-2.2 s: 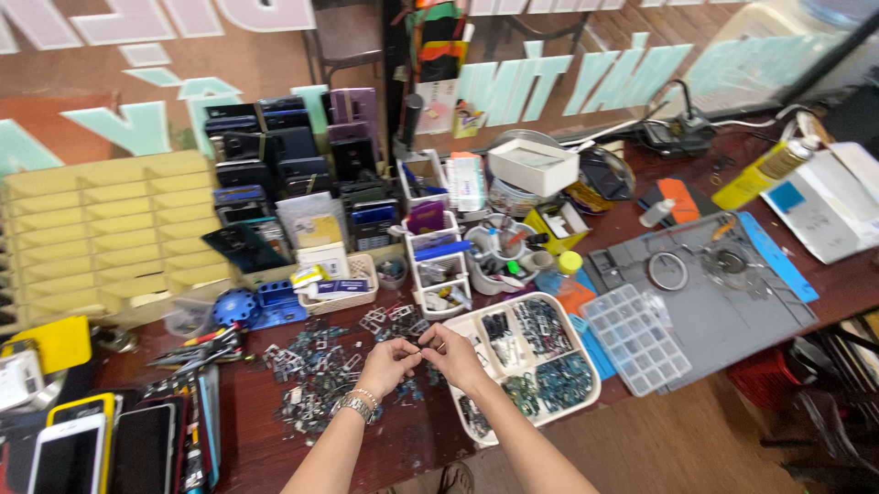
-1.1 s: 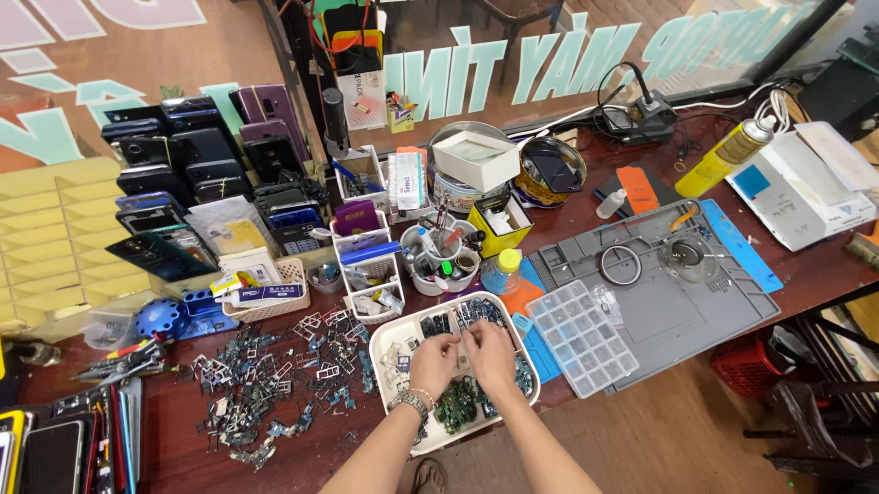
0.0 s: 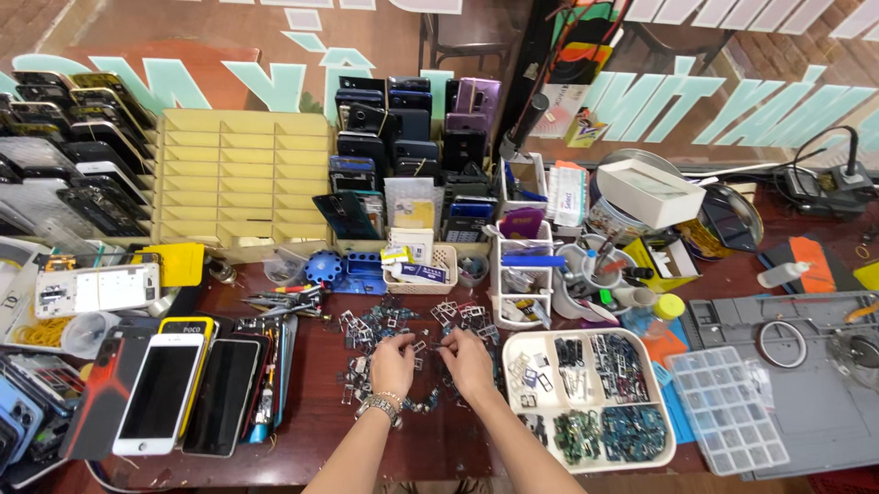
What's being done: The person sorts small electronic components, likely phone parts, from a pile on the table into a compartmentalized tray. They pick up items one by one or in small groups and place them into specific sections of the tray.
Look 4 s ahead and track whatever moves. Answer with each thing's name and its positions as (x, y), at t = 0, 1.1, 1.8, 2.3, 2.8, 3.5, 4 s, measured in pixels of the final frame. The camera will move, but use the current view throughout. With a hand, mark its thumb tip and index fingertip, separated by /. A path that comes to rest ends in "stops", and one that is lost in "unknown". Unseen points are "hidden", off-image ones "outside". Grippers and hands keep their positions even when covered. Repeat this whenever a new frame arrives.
small metallic phone part: hidden hidden (457, 333) (565, 370) (583, 379) hidden hidden
left hand: (410, 345)/(410, 336) (410, 341)/(411, 334) (455, 334)/(451, 335) (554, 375)/(557, 370) (561, 391)/(567, 379) (451, 359)/(449, 354) (397, 351)/(394, 347)
right hand: (442, 350)/(448, 344) (430, 345)/(437, 337) (461, 341)/(464, 335) (580, 382)/(582, 378) (591, 380)/(589, 375) (488, 368)/(488, 360) (463, 360)/(465, 347)

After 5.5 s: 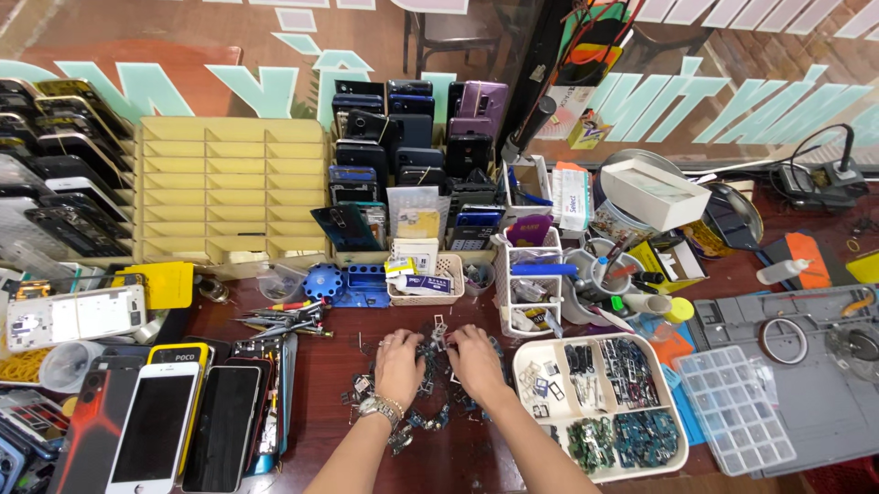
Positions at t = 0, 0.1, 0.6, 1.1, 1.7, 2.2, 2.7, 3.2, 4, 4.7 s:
silver SIM card tray: hidden hidden hidden (435, 340) (478, 352) (572, 368) (639, 375) hidden hidden hidden
left hand: (420, 360)/(420, 340) (417, 358)/(415, 335) (423, 359)/(418, 348) (427, 347)/(421, 335) (474, 357)/(477, 355) (570, 371)/(564, 365) (600, 389)/(607, 374) (572, 378)/(573, 366) (428, 382)/(426, 373) (430, 384)/(430, 377)
right hand: (453, 353)/(454, 343) (456, 354)/(457, 347) (446, 348)/(442, 332) (444, 350)/(450, 346) (485, 355)/(486, 347) (576, 370)/(571, 368) (644, 377)/(645, 366) (582, 371)/(583, 363) (482, 408)/(482, 391) (472, 397)/(474, 389)

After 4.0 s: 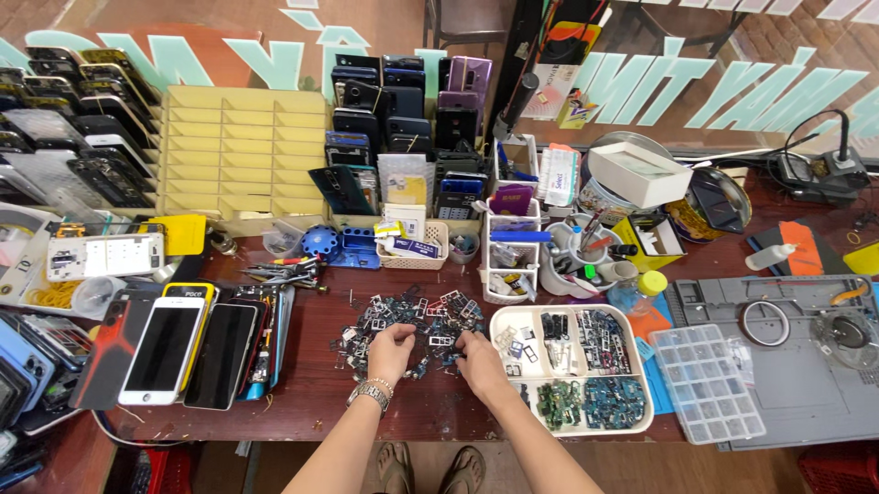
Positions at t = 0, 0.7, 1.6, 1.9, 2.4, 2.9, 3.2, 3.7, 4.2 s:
dark SIM card tray: hidden hidden (451, 344) (474, 343) (522, 343) (574, 343) (601, 340) hidden hidden
left hand: (412, 337)/(411, 329) (413, 339)/(415, 333) (450, 351)/(445, 345) (465, 346)/(468, 344) (499, 345)/(500, 345) (568, 344)/(571, 342) (579, 353)/(581, 346) (517, 330)/(521, 321) (411, 324)/(411, 320)
right hand: (460, 362)/(461, 346) (451, 352)/(454, 345) (458, 349)/(458, 341) (480, 347)/(478, 339) (525, 347)/(526, 338) (579, 345)/(582, 343) (602, 346)/(610, 342) (529, 325)/(530, 322) (455, 334)/(458, 326)

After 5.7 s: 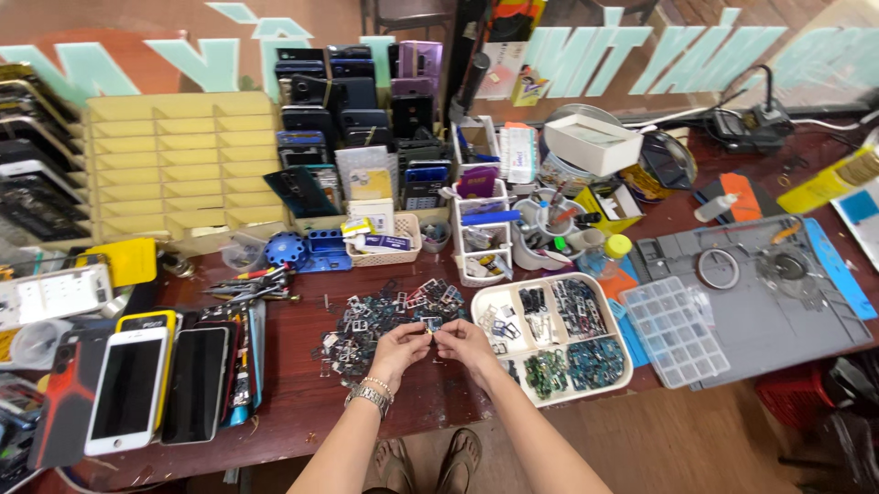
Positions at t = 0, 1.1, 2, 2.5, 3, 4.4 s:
small blue circuit board: (431, 329) (516, 350) (587, 355) (582, 346) hidden hidden
left hand: (425, 338)/(425, 328) (491, 361)/(497, 356) (559, 353)/(564, 353) (553, 355)/(560, 346) (490, 330)/(498, 326) (316, 352)/(307, 346)
right hand: (439, 333)/(440, 333) (520, 359)/(526, 353) (587, 362)/(591, 355) (586, 352)/(591, 347) (512, 325)/(516, 321) (327, 343)/(324, 334)

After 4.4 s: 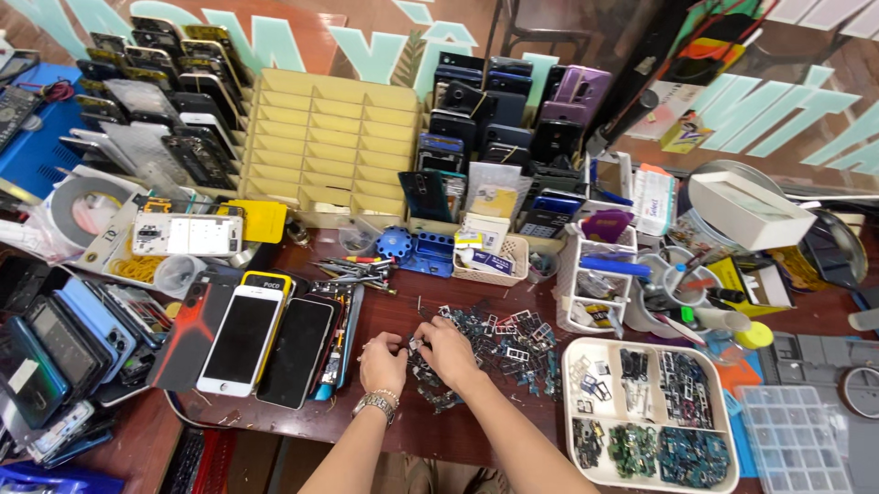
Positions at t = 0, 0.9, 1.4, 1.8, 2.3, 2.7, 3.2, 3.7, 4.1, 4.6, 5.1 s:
thin small phone part: hidden hidden hidden (457, 338) (468, 335) (541, 351) (574, 355) hidden hidden hidden hidden
left hand: (404, 351)/(397, 341) (423, 345)/(415, 334) (438, 344)/(433, 342) (431, 344)/(430, 339) (468, 339)/(468, 339) (536, 355)/(537, 352) (562, 358)/(565, 355) (449, 337)/(446, 336) (398, 331)/(394, 327) (400, 311)/(399, 306) (402, 324)/(401, 321)
right hand: (422, 349)/(421, 339) (456, 336)/(457, 332) (461, 340)/(461, 338) (458, 342)/(459, 339) (475, 337)/(473, 333) (547, 352)/(547, 351) (583, 353)/(585, 347) (487, 345)/(489, 338) (447, 336)/(447, 333) (418, 308)/(420, 293) (417, 306)/(423, 293)

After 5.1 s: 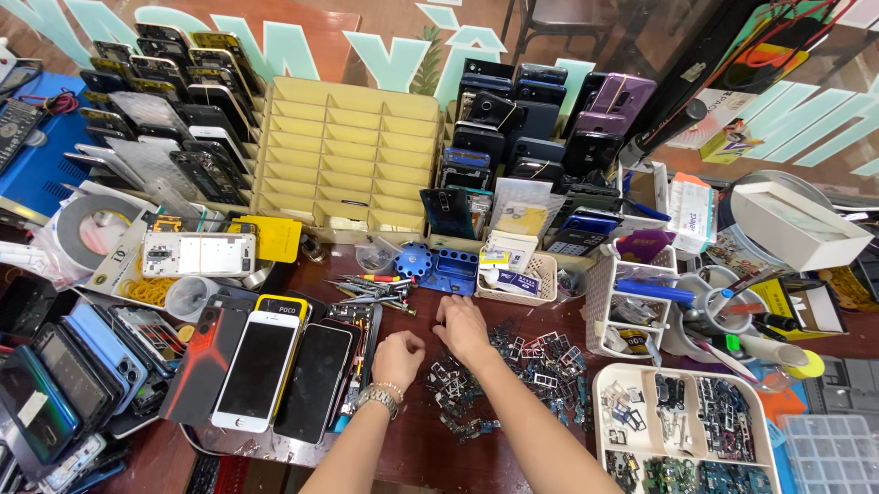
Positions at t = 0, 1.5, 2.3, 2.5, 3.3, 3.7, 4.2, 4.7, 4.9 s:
small dark phone part: hidden (582, 396) (591, 370) hidden hidden hidden hidden hidden hidden
left hand: (422, 350)/(420, 346) (577, 391)/(574, 382) (572, 379)/(576, 372) (530, 364)/(534, 358) (431, 349)/(430, 342) (447, 339)/(435, 334) (451, 331)/(446, 327) (440, 362)/(430, 356) (444, 354)/(438, 353)
right hand: (438, 331)/(444, 317) (593, 396)/(589, 392) (597, 377)/(598, 366) (561, 369)/(561, 361) (471, 354)/(471, 337) (468, 353)/(471, 337) (458, 330)/(460, 324) (477, 339)/(476, 338) (481, 342)/(479, 342)

